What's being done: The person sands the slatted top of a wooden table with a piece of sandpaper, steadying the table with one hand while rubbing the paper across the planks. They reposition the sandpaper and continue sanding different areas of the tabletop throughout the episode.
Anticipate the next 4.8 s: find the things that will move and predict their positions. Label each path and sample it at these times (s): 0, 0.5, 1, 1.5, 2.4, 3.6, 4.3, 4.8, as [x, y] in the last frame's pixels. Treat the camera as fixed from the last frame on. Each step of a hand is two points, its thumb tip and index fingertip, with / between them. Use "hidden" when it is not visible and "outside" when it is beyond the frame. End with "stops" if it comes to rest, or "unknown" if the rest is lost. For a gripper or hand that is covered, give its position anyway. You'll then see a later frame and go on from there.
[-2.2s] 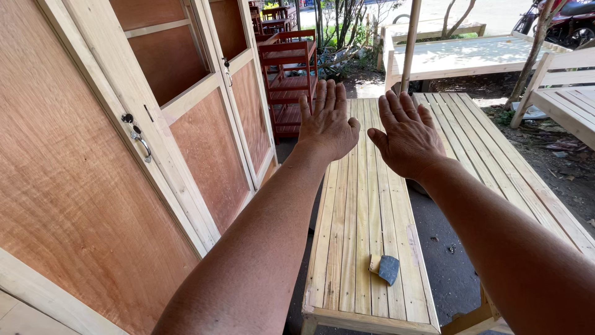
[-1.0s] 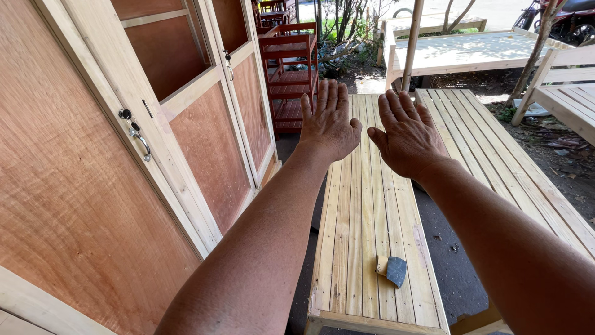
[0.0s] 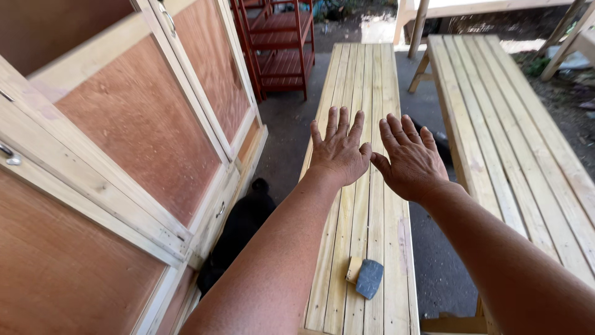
sandpaper sheets, dark grit with tan backing: [365, 276] [365, 276] [365, 276] [367, 274] [342, 246] [321, 247] [330, 246] [321, 242]
left hand: [367, 142]/[361, 108] [364, 220]/[361, 198] [351, 263]/[345, 260] [358, 265]/[358, 262] [335, 233]/[334, 235] [321, 236]/[324, 243] [320, 238]/[324, 239] [319, 238]/[319, 242]
right hand: [370, 154]/[384, 121] [369, 221]/[378, 202] [366, 271]/[374, 252] [364, 280]/[374, 253] [368, 237]/[371, 236] [320, 264]/[321, 239] [333, 246]/[334, 244] [328, 244]/[333, 237]

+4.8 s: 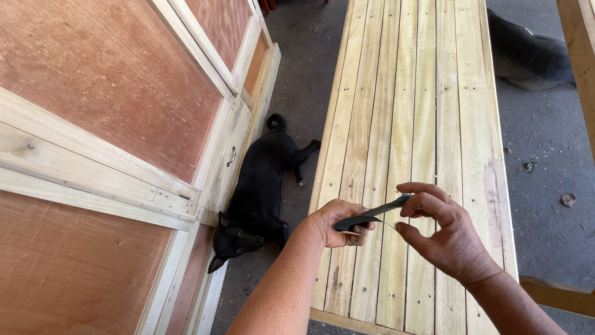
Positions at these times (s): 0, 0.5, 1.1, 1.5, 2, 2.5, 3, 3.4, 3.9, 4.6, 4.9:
sandpaper sheets, dark grit with tan backing: [376, 213] [387, 220] [382, 224] [373, 239] [387, 234] [392, 234] [388, 236] [385, 236] [337, 213] [340, 226] [334, 249]
left hand: [372, 208]/[373, 214] [374, 218]/[375, 222] [369, 233]/[370, 221] [392, 217]/[397, 220] [365, 228]/[372, 233] [369, 230]/[376, 209] [367, 231]/[369, 223] [370, 230]/[377, 229] [330, 211]/[335, 214] [350, 255]/[351, 225] [336, 271]/[342, 246]
right hand: [396, 228]/[408, 215] [407, 224]/[423, 226] [404, 219]/[397, 220] [394, 223]/[393, 222] [417, 219]/[412, 217] [406, 222]/[407, 206] [411, 222]/[403, 225] [410, 223]/[402, 222] [429, 249]/[414, 251] [399, 259]/[412, 235] [392, 266]/[406, 240]

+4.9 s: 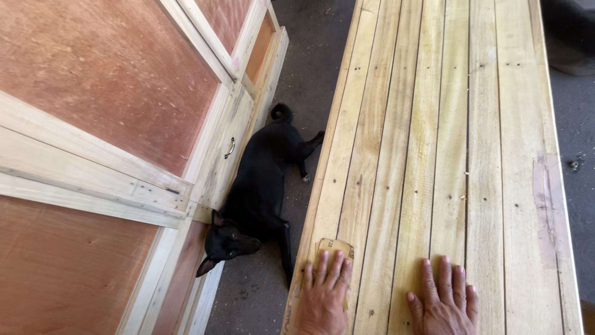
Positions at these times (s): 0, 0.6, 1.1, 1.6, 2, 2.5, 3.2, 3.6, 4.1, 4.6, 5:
sandpaper sheets, dark grit with tan backing: [335, 261] [306, 254] [303, 271] [297, 287] [306, 242] [310, 230] [334, 274] [347, 211] [348, 207] [340, 221] [314, 263]
left hand: [337, 288]/[345, 257] [317, 273]/[317, 246] [317, 295]/[317, 263] [313, 320]/[315, 279] [312, 267]/[319, 236] [319, 257]/[322, 221] [340, 302]/[349, 269] [344, 227]/[363, 203] [350, 221]/[363, 196] [345, 239]/[354, 214] [309, 283]/[327, 255]
right hand: [408, 288]/[428, 255] [397, 279]/[424, 252] [380, 281]/[423, 259] [375, 283]/[415, 261] [375, 284]/[415, 262] [378, 284]/[418, 263] stops

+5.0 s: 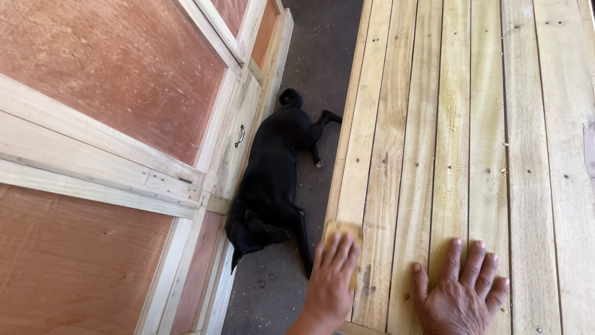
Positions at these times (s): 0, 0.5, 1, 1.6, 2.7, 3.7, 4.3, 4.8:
sandpaper sheets, dark grit with tan backing: [342, 246] [334, 245] [330, 261] [380, 302] [441, 282] [441, 298] outside outside
left hand: [338, 267]/[357, 237] [337, 263]/[346, 231] [340, 281]/[345, 244] [383, 323]/[396, 295] [414, 256]/[418, 262] [390, 254]/[377, 214] [386, 253]/[374, 216] [384, 254]/[374, 218]
right hand: [418, 263]/[463, 238] [419, 260]/[463, 236] [416, 263]/[462, 240] [445, 295]/[470, 263] [462, 276]/[433, 276] [451, 312]/[414, 275] outside/[519, 305] outside/[517, 321]

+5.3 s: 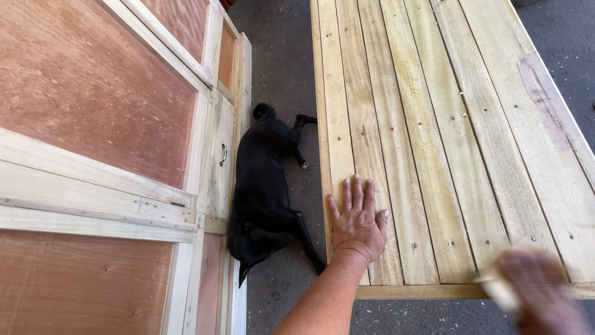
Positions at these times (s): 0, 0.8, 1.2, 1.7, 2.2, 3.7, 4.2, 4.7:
sandpaper sheets, dark grit with tan backing: [516, 277] [434, 301] [521, 294] [498, 286] [487, 283] [522, 283] [481, 288] [477, 287]
left hand: [384, 209]/[368, 181] [386, 213]/[371, 183] [386, 215]/[371, 185] [386, 216]/[371, 185] [384, 215]/[370, 185] [384, 215]/[370, 184] [385, 216]/[371, 186] [376, 226]/[370, 197]
right hand: [498, 297]/[480, 257] [456, 315]/[437, 291] [526, 316]/[501, 292] [505, 302]/[486, 285] [494, 300]/[467, 276] [517, 302]/[497, 275] [492, 318]/[464, 280] [479, 305]/[462, 269]

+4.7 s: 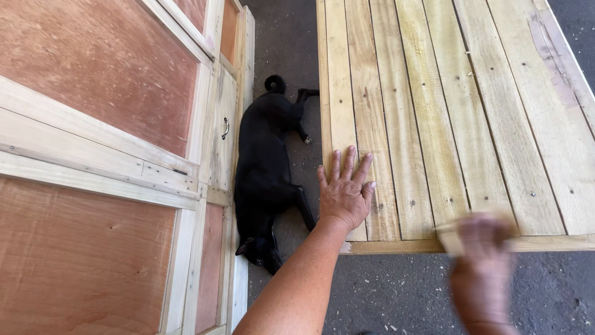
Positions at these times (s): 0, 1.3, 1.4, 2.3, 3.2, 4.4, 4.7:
sandpaper sheets, dark grit with tan backing: [472, 235] [510, 230] [539, 226] [427, 234] [369, 229] [430, 244] [471, 247]
left hand: [375, 181]/[370, 154] [372, 181]/[367, 153] [372, 180]/[367, 152] [372, 179]/[367, 152] [360, 167]/[365, 149] [364, 175]/[366, 154] [364, 175]/[366, 152]
right hand: [472, 254]/[458, 220] [502, 245]/[495, 213] [529, 249]/[526, 220] [417, 245]/[406, 215] [372, 249]/[351, 218] [429, 250]/[409, 218] [464, 256]/[441, 218]

